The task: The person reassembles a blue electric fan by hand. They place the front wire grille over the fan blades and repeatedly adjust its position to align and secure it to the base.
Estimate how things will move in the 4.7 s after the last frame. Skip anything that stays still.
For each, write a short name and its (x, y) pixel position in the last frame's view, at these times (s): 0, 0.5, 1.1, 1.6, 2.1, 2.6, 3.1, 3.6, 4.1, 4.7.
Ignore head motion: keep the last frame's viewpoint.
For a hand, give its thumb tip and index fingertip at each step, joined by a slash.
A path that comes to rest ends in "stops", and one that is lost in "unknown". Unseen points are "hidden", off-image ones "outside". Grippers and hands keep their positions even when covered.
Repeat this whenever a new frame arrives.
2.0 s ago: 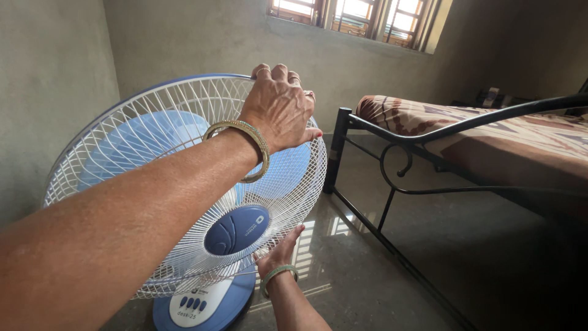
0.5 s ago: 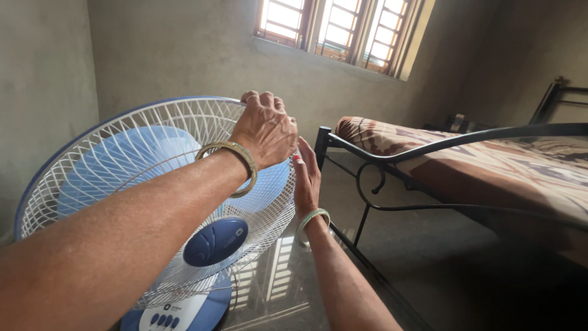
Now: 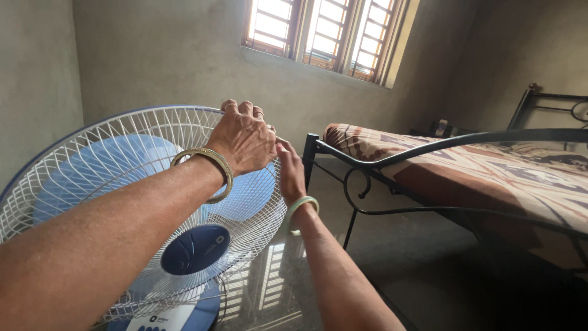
white wire front fan grille with blue center cap: (179, 232) (181, 234) (173, 234) (166, 232) (147, 249) outside outside stops
left hand: (273, 145)/(254, 133) (270, 137)/(252, 130) (256, 118)/(259, 97) (252, 150)/(222, 102) (203, 191)/(174, 107) (210, 207)/(182, 182) (217, 233)/(199, 217) (214, 236)/(202, 213) (211, 272)/(205, 251) outside/(206, 330)
right hand: (282, 147)/(273, 136) (276, 138)/(273, 135) (238, 182)/(255, 123) (241, 181)/(255, 127) (234, 188)/(249, 122) (229, 190)/(247, 152) (222, 204)/(248, 176) (219, 215)/(240, 175) (215, 266)/(226, 230) outside/(245, 315)

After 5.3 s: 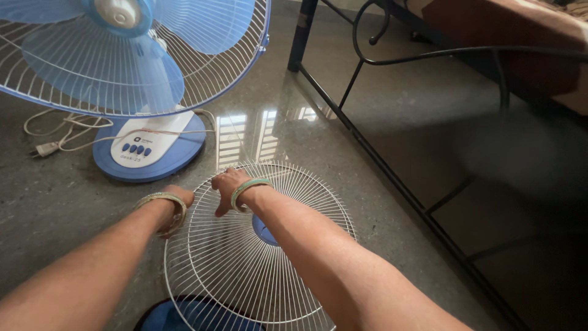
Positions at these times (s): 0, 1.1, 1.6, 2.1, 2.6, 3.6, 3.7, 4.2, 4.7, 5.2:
white wire front fan grille with blue center cap: (259, 244) (253, 226) (298, 210) (302, 166) hidden hidden hidden hidden hidden hidden
left hand: (190, 201)/(188, 210) (188, 195)/(188, 200) (200, 141)/(199, 148) (200, 32)/(200, 48) outside outside outside outside outside outside
right hand: (218, 218)/(216, 187) (206, 198)/(222, 175) (232, 145)/(253, 139) (246, 28)/(279, 37) outside outside outside outside outside outside

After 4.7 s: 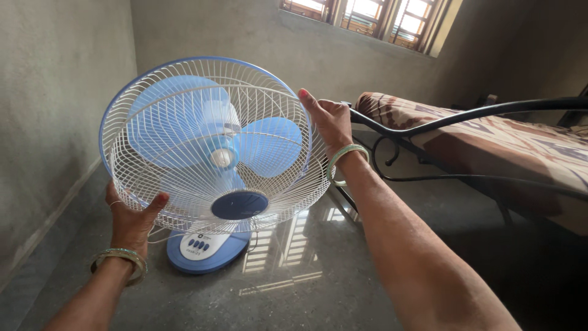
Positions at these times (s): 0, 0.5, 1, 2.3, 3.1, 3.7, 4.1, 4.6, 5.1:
white wire front fan grille with blue center cap: (228, 175) (222, 174) (214, 175) (207, 174) (210, 177) (210, 175) (208, 171) (218, 171) (209, 162)
left hand: (168, 194)/(121, 173) (164, 193)/(119, 173) (156, 201)/(117, 181) (154, 202)/(110, 186) (158, 204)/(119, 190) (166, 222)/(140, 207) (162, 216)/(138, 213) (168, 208)/(145, 205) (160, 203)/(131, 196)
right hand: (301, 93)/(312, 122) (292, 93)/(308, 122) (278, 98)/(290, 123) (273, 99)/(292, 126) (270, 111)/(288, 138) (284, 99)/(299, 127) (285, 96)/(297, 121) (260, 88)/(272, 91) (233, 113)/(261, 81)

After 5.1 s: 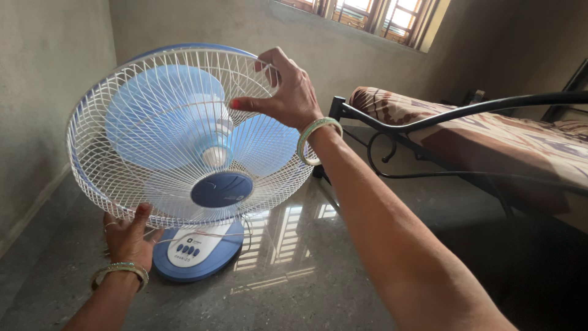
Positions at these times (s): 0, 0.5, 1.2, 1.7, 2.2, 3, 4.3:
left hand: (149, 206)/(117, 198) (149, 209)/(115, 199) (149, 207)/(114, 198) (151, 204)/(111, 198) (152, 203)/(112, 201) (152, 207)/(119, 203) (94, 201)/(99, 199)
right hand: (231, 107)/(261, 72) (229, 110)/(258, 74) (230, 111)/(257, 74) (230, 106)/(252, 64) (226, 109)/(252, 62) (222, 108)/(249, 64) (222, 107)/(244, 63)

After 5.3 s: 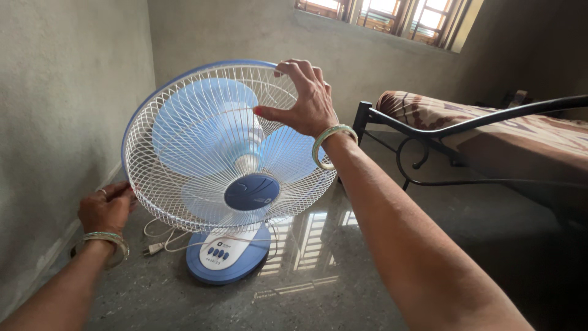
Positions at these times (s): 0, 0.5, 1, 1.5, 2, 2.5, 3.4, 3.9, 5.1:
left hand: (130, 186)/(130, 183) (131, 124)/(130, 120) (134, 126)/(134, 122) (170, 82)/(174, 81) (180, 91)/(178, 87) (172, 93)/(173, 84) (172, 89)/(174, 81) (173, 89)/(175, 83) (268, 93)/(263, 69)
right hand: (255, 115)/(276, 69) (255, 116)/(276, 72) (256, 117)/(277, 71) (253, 118)/(276, 72) (253, 118)/(276, 72) (251, 120)/(279, 69) (250, 117)/(275, 72) (249, 117)/(274, 69) (293, 92)/(295, 77)

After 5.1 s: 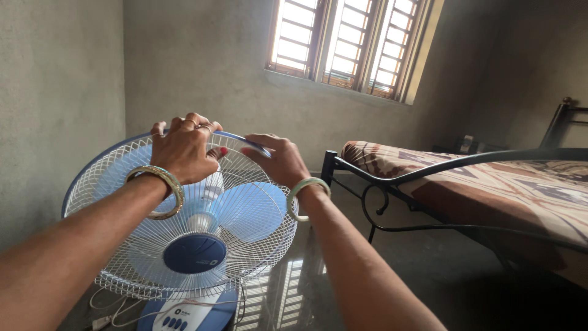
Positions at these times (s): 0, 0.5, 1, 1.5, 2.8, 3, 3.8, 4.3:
white wire front fan grille with blue center cap: (189, 234) (190, 231) (188, 232) outside stops
left hand: (221, 154)/(217, 131) (221, 153)/(216, 134) (219, 152)/(215, 133) (208, 156)/(221, 124) (266, 230)/(294, 204) (268, 263)/(292, 227) outside/(294, 296) outside/(297, 304)
right hand: (244, 153)/(247, 138) (264, 156)/(260, 148) (265, 152)/(260, 146) (269, 174)/(273, 147) (283, 241)/(295, 195) (283, 273)/(291, 228) outside/(281, 313) outside/(314, 322)

